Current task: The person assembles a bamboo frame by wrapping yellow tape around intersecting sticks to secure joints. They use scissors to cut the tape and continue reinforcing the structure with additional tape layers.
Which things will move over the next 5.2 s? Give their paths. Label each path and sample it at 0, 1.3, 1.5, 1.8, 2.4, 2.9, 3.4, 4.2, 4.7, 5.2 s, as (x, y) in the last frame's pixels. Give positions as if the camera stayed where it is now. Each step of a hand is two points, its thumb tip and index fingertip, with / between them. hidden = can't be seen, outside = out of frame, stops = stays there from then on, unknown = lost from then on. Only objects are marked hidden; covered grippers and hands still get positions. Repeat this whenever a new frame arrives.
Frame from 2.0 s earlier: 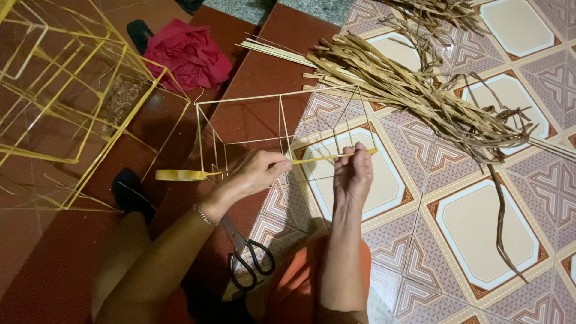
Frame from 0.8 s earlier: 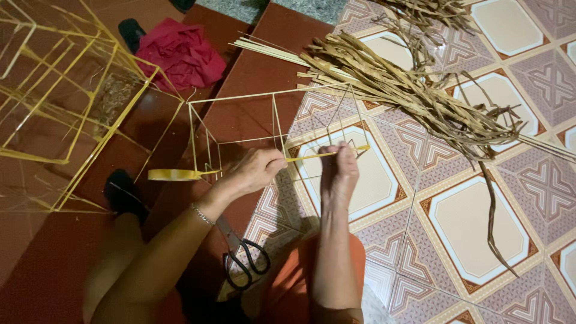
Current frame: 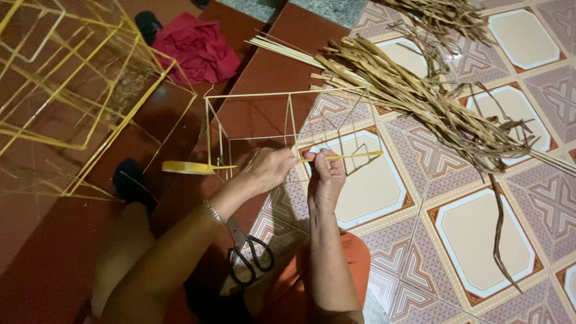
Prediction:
small rectangular stick frame: (292, 135) (284, 138) (287, 138) (288, 140) (289, 136) (297, 136) (299, 136) (291, 137) (294, 135) (303, 131)
roll of yellow tape: (187, 167) (187, 167) (187, 167) (187, 167) (187, 167) (187, 167) (188, 174) (204, 178) (213, 180) (316, 199)
left hand: (292, 159)/(283, 171) (283, 162)/(282, 165) (284, 165)/(278, 168) (278, 172)/(276, 173) (265, 161)/(259, 167) (279, 160)/(278, 168) (240, 172)/(235, 145) (220, 180)/(224, 176) (222, 182)/(219, 165) (217, 154)/(220, 125)
right hand: (320, 155)/(324, 151) (360, 155)/(359, 148) (369, 156)/(367, 151) (387, 163)/(371, 161) (381, 157)/(371, 155) (306, 156)/(300, 162) (295, 159)/(291, 160) (265, 170)/(263, 163) (271, 168)/(273, 155) (320, 160)/(316, 145)

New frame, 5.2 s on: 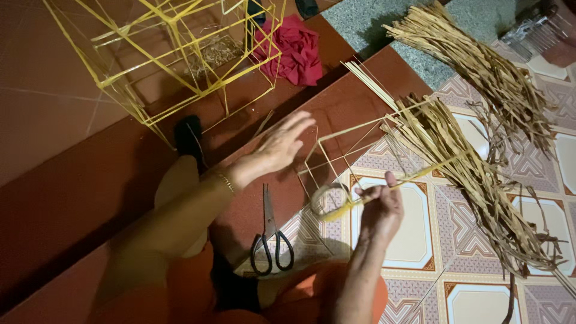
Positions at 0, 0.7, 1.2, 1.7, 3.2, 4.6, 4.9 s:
small rectangular stick frame: (383, 157) (395, 152) (391, 155) (388, 156) stops
black-handled scissors: (271, 232) (271, 232) (272, 228) (271, 229) (323, 209) (319, 200) (320, 198)
left hand: (298, 144)/(314, 122) (328, 171)/(330, 171) (329, 169)/(327, 169) (324, 167)/(324, 168) (316, 160)/(316, 162) (313, 165)/(312, 169) (316, 170)/(314, 173)
right hand: (387, 188)/(387, 174) (373, 229)/(382, 215) (254, 249)/(271, 230) (280, 238)/(284, 227) (357, 222)/(312, 220) (310, 205)/(308, 188) (322, 195)/(305, 184)

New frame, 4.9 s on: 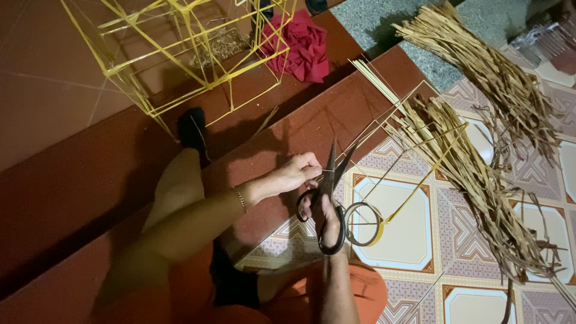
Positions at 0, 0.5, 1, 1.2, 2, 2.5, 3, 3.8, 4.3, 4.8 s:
small rectangular stick frame: (391, 160) (391, 160) (393, 159) (392, 159) (391, 159) (391, 160) (394, 170) (409, 172) (406, 169) (403, 169)
left hand: (320, 170)/(318, 173) (317, 170)/(315, 172) (314, 169)/(313, 174) (317, 168)/(315, 172) (301, 182)/(297, 181) (300, 184)/(296, 181) (313, 173)/(316, 171) (381, 236)/(364, 221) stops
right hand: (326, 195)/(309, 183) (315, 202)/(313, 191) (343, 199)/(311, 185) (343, 203)/(314, 184) (345, 202)/(313, 195) (330, 200)/(310, 198) (322, 197)/(321, 191) (319, 199)/(320, 195) (316, 196)/(319, 189) (316, 198)/(319, 189)

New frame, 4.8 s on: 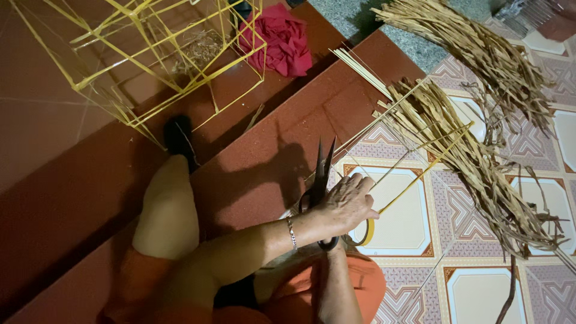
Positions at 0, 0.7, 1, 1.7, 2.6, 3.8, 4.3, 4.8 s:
small rectangular stick frame: (391, 155) (393, 156) (393, 156) (396, 153) (396, 153) (400, 153) (411, 158) (408, 154)
roll of yellow tape: (360, 229) (360, 229) (360, 229) (360, 229) (360, 229) (387, 211) (392, 202) (353, 170)
black-handled scissors: (320, 191) (318, 185) (317, 184) (274, 217) (286, 226) stops
left hand: (377, 222)/(359, 208) (376, 223)/(360, 205) (376, 223)/(360, 206) (363, 186)/(370, 180) (284, 179)/(292, 178) (349, 218)/(350, 213) (363, 200)/(361, 200) (345, 178)/(324, 165)
right hand: (308, 193)/(311, 184) (305, 194)/(310, 181) (302, 194)/(307, 181) (277, 224)/(278, 208) (430, 210)/(415, 206) (382, 207)/(377, 201) (394, 221)/(396, 214) (394, 220)/(395, 213)

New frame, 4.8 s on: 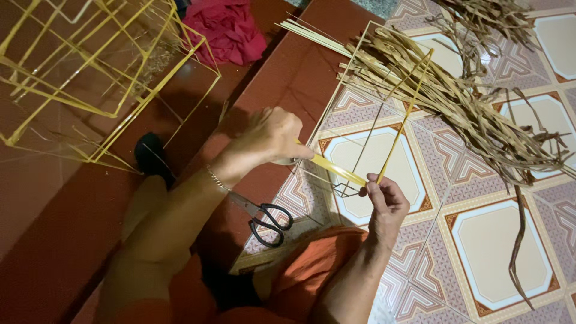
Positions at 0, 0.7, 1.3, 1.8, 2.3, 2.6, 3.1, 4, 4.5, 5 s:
small rectangular stick frame: (367, 112) (369, 111) (354, 109) (322, 100) (318, 99) (315, 98) (313, 96) (296, 104) stops
roll of yellow tape: (288, 151) (283, 139) hidden hidden hidden hidden hidden (328, 191) (324, 197) (315, 188)
left hand: (307, 157)/(283, 148) (303, 149)/(291, 141) (305, 163)/(304, 161) (324, 180)/(326, 168) (329, 185)/(323, 178) (331, 180)/(324, 179) (333, 177)/(328, 171) (328, 196)/(342, 159) (317, 213)/(318, 205) (308, 191)/(313, 190)
right hand: (372, 184)/(372, 177) (371, 183)/(370, 175) (376, 179)/(378, 168) (384, 168)/(373, 160) (376, 162)/(375, 157) (365, 160)/(358, 154) (339, 170)/(337, 161) (353, 163)/(342, 168) (350, 167)/(337, 170) (419, 180)/(406, 180)

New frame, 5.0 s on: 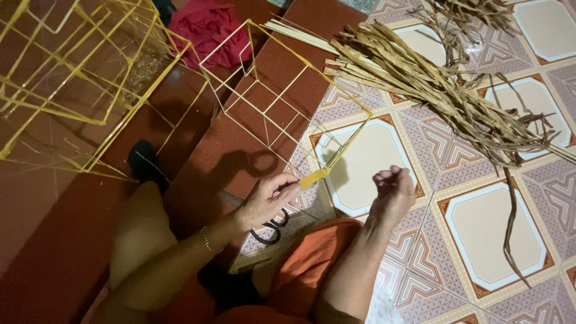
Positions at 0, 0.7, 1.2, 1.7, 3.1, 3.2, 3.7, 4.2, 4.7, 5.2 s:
small rectangular stick frame: (279, 103) (283, 104) (288, 104) (290, 106) (306, 102) (303, 104) (308, 106) (307, 107) (303, 107) (300, 108)
roll of yellow tape: (301, 184) (306, 182) (310, 188) (313, 192) (307, 174) (308, 172) (299, 175) (252, 174) (227, 160) (225, 163)
left hand: (297, 189)/(302, 187) (306, 197)/(301, 196) (304, 194)/(306, 202) (305, 198)/(308, 209) (298, 170)/(305, 171) (299, 167)/(306, 169) (294, 175)/(295, 175) (253, 166)/(255, 170) (247, 163)/(230, 165) (248, 165)/(233, 162)
right hand: (407, 170)/(394, 171) (338, 165)/(330, 166) (347, 166)/(345, 165) (322, 175)/(326, 171) (356, 157)/(348, 156) (356, 160)/(348, 159) (346, 164)/(344, 161) stops

